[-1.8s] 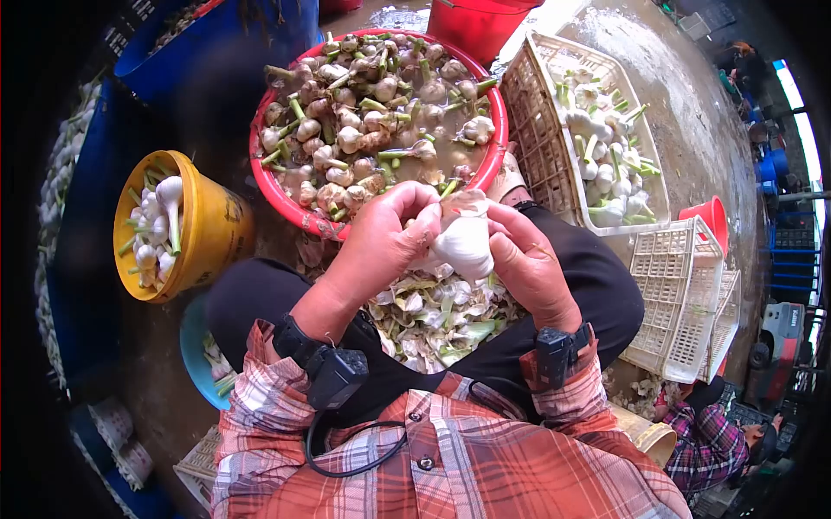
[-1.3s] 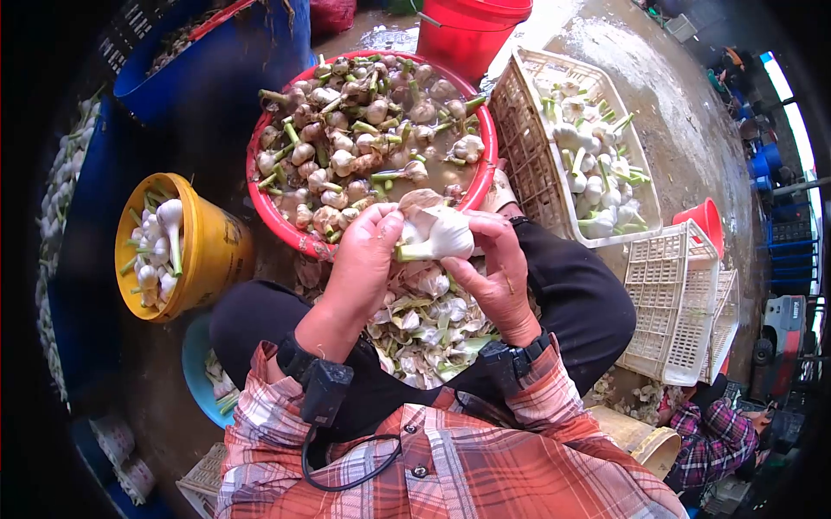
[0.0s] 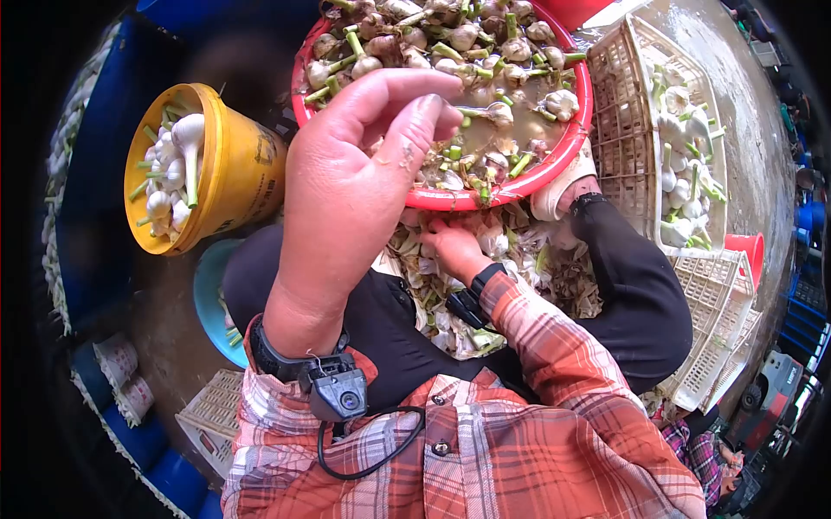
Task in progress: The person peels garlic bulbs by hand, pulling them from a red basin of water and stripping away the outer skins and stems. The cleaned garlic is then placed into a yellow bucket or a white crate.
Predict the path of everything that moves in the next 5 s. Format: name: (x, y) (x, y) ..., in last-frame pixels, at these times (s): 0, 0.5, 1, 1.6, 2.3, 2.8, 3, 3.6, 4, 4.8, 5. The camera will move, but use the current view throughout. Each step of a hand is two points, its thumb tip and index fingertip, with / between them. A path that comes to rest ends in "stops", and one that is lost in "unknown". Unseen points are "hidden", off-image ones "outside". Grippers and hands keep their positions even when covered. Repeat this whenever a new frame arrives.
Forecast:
garlic bulb with green stem: hidden (485, 260) (557, 255) (568, 245) (586, 267) (567, 272) (577, 246) (575, 242) (562, 227) (624, 261) (723, 158)
left hand: (433, 101)/(447, 78) (498, 224)/(498, 207) (535, 242)/(536, 230) (546, 239)/(546, 223) (571, 257)/(587, 237) (559, 246)/(552, 243) (558, 238)/(563, 210) (532, 182)/(534, 182) (493, 143)/(506, 144) (518, 226)/(509, 216) (518, 295)/(512, 286)
right hand: (440, 251)/(423, 240) (492, 266)/(482, 244) (550, 268)/(560, 235) (560, 254)/(576, 232) (611, 273)/(591, 234) (610, 267)/(589, 230) (576, 257)/(560, 215) (568, 274)/(609, 199) (586, 233)/(573, 195) (661, 265)/(636, 206) (737, 187)/(714, 151)

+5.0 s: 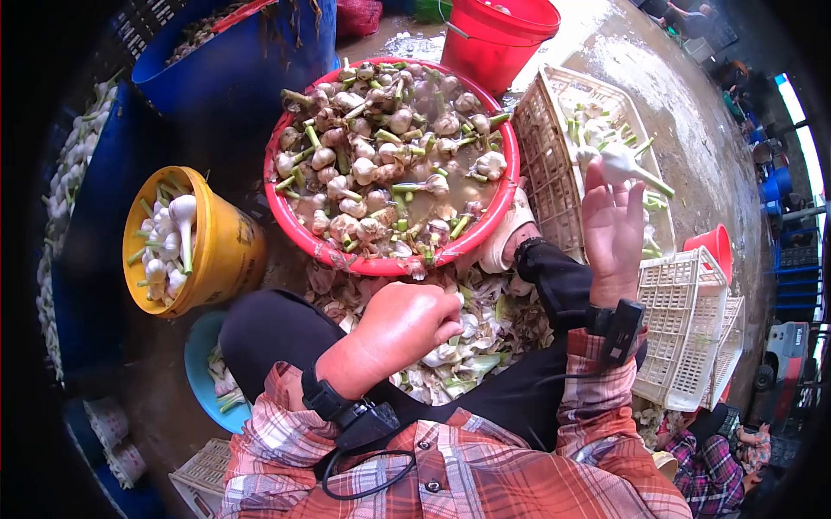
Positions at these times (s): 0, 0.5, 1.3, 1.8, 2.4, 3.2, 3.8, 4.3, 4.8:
garlic bulb with thick green stem: (490, 165) (481, 173) (462, 254) (463, 260) (480, 244) (454, 255) (499, 253) (491, 256) (510, 269)
left hand: (452, 326)/(447, 320) (435, 272)/(437, 262) (447, 236)/(455, 232) (447, 241)/(454, 237) (448, 231)/(455, 219) (435, 227)/(443, 219) (469, 274)/(460, 257) (456, 252)/(447, 242) (445, 285)/(478, 268)
right hand: (641, 184)/(611, 162) (484, 181)/(480, 163) (476, 284)/(472, 250) (473, 293)/(464, 271) (518, 254)/(495, 215) (477, 256)/(464, 224) (495, 275)/(521, 255) (493, 285)/(506, 267) (523, 302)/(533, 290)

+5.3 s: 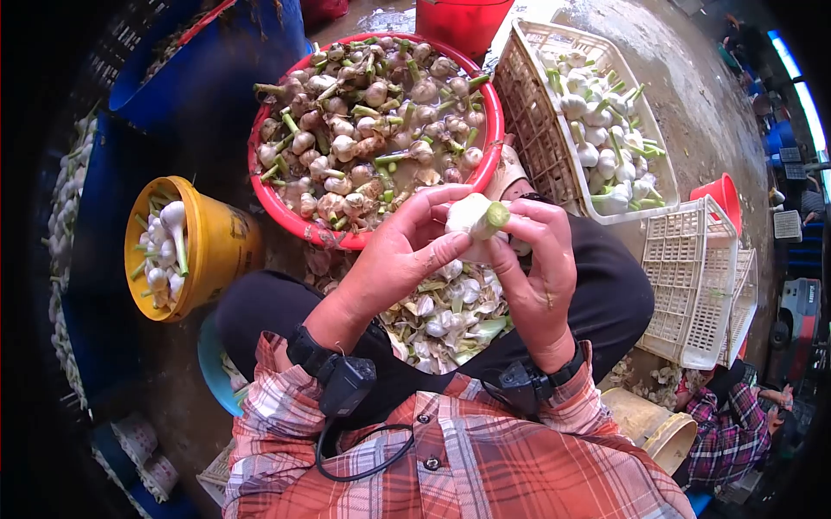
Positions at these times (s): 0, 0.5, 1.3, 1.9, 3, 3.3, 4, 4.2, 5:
garlic bulb with thick green stem: (473, 221) (468, 214) (464, 251) (459, 225) (451, 212) (462, 212) (468, 229) (475, 210) outside
left hand: (468, 244)/(472, 191) (457, 232)/(452, 179) (440, 220)/(463, 217) (428, 191)/(473, 210) (415, 196)/(412, 195) (440, 217)/(439, 199) (463, 266)/(468, 182) (447, 199)/(456, 187) (354, 163)/(382, 156)
right hand: (489, 241)/(499, 219) (504, 232)/(507, 216) (492, 224)/(489, 216) (476, 220)/(475, 191) (472, 257)/(471, 246) (471, 270)/(469, 255) (488, 272)/(490, 257) (515, 209)/(511, 203) outside

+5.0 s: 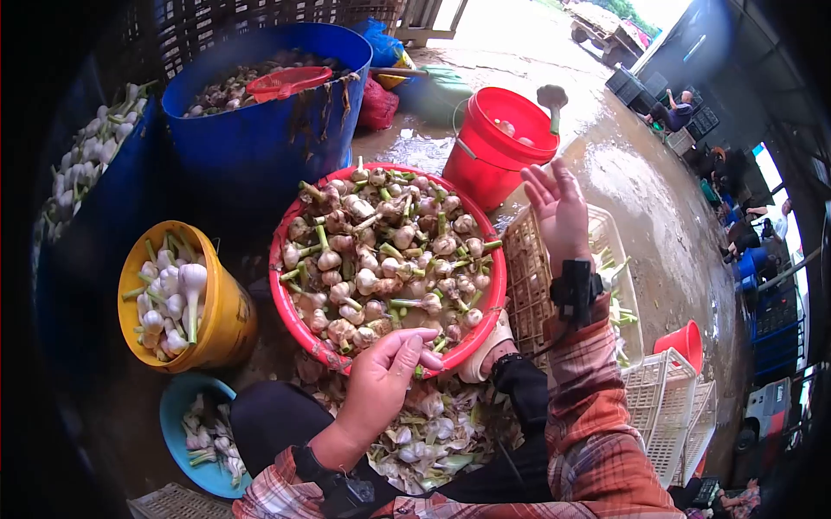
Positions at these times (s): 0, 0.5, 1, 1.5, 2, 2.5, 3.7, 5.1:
garlic bulb with long green stem: hidden (402, 236) (432, 328) (465, 397) (473, 409) (478, 412) (467, 380) (475, 394)
left hand: (418, 340)/(433, 334) (384, 325)/(395, 311) (411, 342)/(405, 313) (444, 381)/(439, 377) (458, 401)/(464, 389) (454, 409)/(460, 398) (452, 373)/(451, 374) (456, 403)/(462, 386)
right hand: (565, 161)/(549, 161) (397, 245)/(397, 225) (446, 323)/(435, 308) (471, 404)/(469, 375) (490, 405)/(475, 376) (496, 404)/(471, 379) (471, 391)/(483, 352) (492, 389)/(496, 376)

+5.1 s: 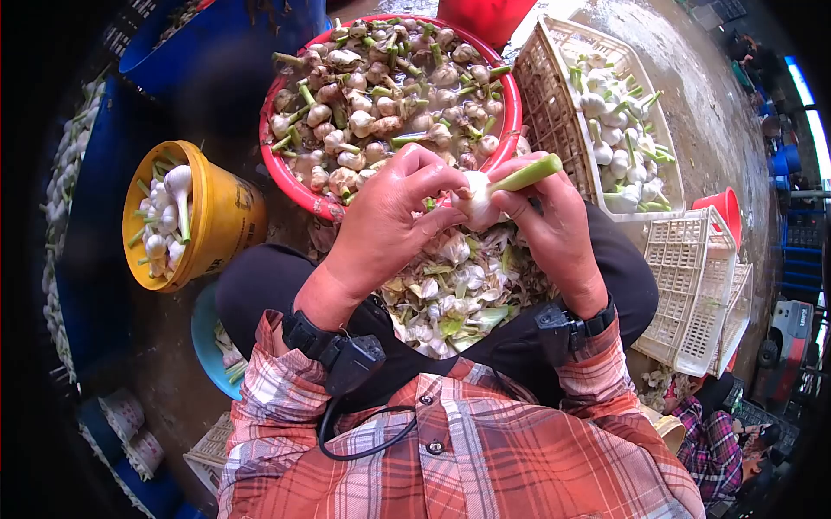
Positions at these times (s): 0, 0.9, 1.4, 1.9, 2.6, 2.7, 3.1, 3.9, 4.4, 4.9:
garlic bulb with long green stem: (480, 199) (521, 186) (532, 163) (464, 168) outside hidden hidden hidden hidden hidden
garlic bulb with slim green stem: (444, 75) (444, 75) (444, 75) (444, 75) (444, 75) (444, 75) (441, 74) (471, 196) (509, 181) (487, 205)
left hand: (458, 215)/(461, 189) (479, 280)/(462, 265) (453, 286)/(473, 241) (479, 200)/(460, 123) (406, 146)/(417, 130) (369, 131)/(383, 113) (373, 129)/(383, 118) (449, 191)/(445, 181) (341, 123)/(365, 116) (468, 206)/(469, 190)
right hand: (502, 190)/(505, 172) (554, 172)/(552, 174) (568, 171)/(551, 168) (503, 248)/(530, 176) (478, 32)/(467, 44) (455, 87)/(460, 83) (443, 84)/(434, 72) (462, 206)/(471, 173) (525, 184)/(505, 161) (495, 209)/(491, 189)

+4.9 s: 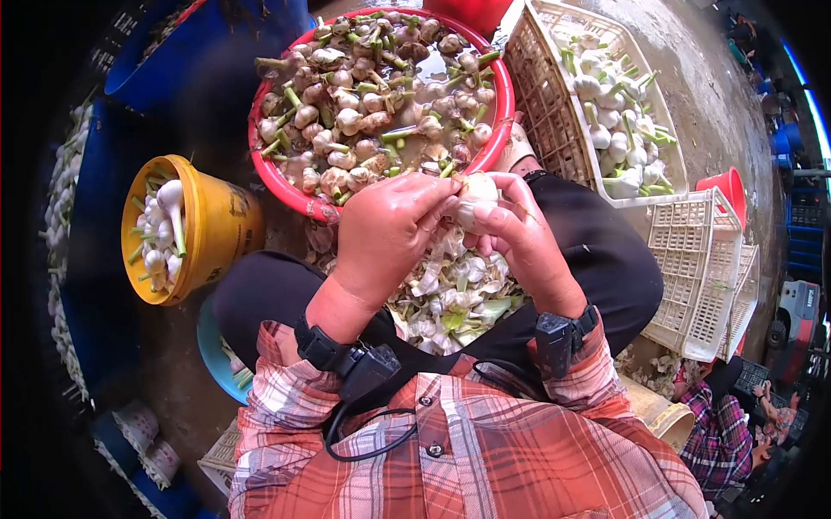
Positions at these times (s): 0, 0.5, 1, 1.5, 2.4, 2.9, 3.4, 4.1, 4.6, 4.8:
garlic bulb with slim green stem: (475, 201) (474, 205) (474, 208) (466, 202) (534, 140) outside hidden hidden hidden hidden
garlic bulb with brownish skin: hidden hidden hidden hidden hidden hidden (400, 96) (421, 170) (443, 187) (433, 190)
left hand: (454, 204)/(454, 187) (446, 203)/(444, 188) (448, 210)/(449, 196) (437, 169)/(434, 161) (350, 130)/(361, 123) (412, 212)/(413, 190) (398, 192)/(394, 185) (411, 151)/(410, 141) (412, 182)/(411, 173) (401, 176)/(399, 173)
right hand: (483, 205)/(480, 183) (486, 204)/(475, 189) (481, 212)/(474, 195) (473, 242)/(476, 158) (560, 153)/(518, 132) outside (397, 88)/(401, 80) (430, 190)/(437, 140) (450, 198)/(459, 165) (444, 202)/(448, 169)

